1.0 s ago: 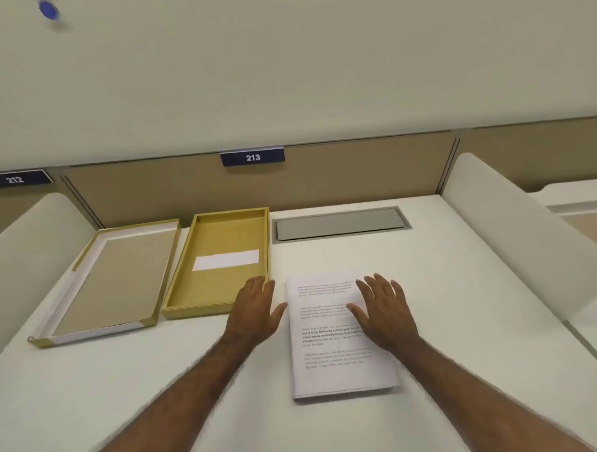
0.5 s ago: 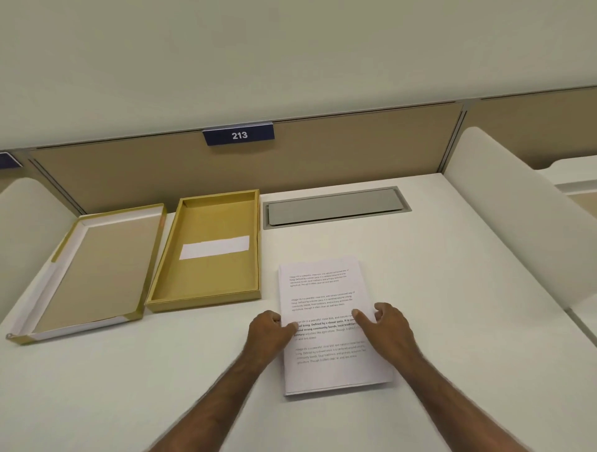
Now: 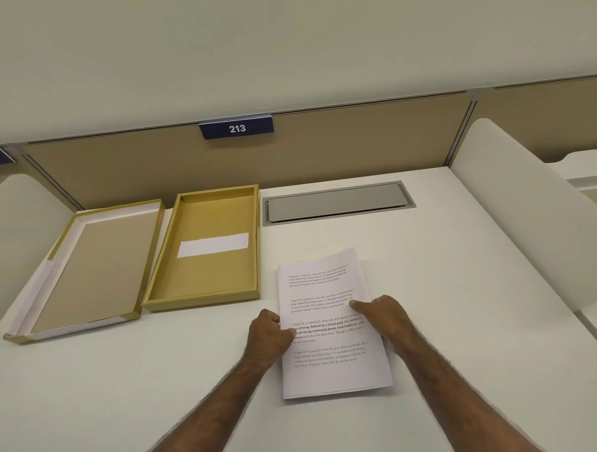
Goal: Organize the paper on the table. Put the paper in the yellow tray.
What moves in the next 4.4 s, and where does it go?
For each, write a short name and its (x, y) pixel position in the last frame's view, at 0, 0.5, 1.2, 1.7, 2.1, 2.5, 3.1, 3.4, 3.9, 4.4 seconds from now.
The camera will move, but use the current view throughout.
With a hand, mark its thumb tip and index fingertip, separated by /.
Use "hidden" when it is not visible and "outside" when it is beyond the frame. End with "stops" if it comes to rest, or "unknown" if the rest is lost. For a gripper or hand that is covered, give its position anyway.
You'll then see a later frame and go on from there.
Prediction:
stack of printed white paper: (329, 322) (326, 322) (331, 285) (333, 291) (332, 289) (322, 284) (326, 285) (280, 274) (221, 241) (226, 242)
left hand: (295, 331)/(278, 324) (294, 317)/(278, 317) (308, 305)/(287, 277) (306, 310)/(285, 275) (304, 320)/(287, 286) (298, 318)/(288, 291) (289, 330)/(288, 306) (238, 336)/(240, 313) (169, 283)/(176, 271) (177, 276)/(177, 268)
right hand: (351, 303)/(356, 312) (345, 308)/(340, 297) (360, 309)/(360, 281) (361, 313)/(365, 284) (367, 313)/(371, 283) (370, 307)/(370, 288) (363, 321)/(360, 305) (312, 315)/(311, 299) (234, 263)/(235, 257) (231, 258)/(241, 259)

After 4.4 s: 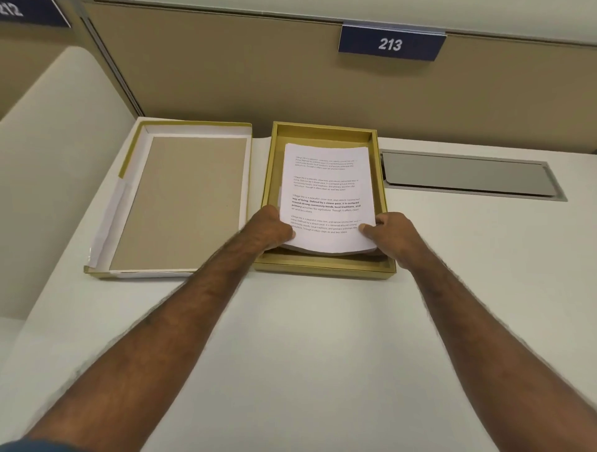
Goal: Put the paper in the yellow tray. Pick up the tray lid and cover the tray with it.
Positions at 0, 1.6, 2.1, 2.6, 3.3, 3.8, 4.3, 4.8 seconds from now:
yellow tray lid with white panel: (180, 197) (187, 197) (170, 144) (241, 140) (318, 170) (321, 180) (324, 184) (324, 194)
right hand: (360, 224)/(364, 225) (111, 269)/(102, 268) (94, 180)/(85, 168) (285, 160)/(283, 153) (404, 200)/(389, 206) (397, 234)/(389, 245) (402, 237)/(396, 248) (396, 258)/(394, 268)

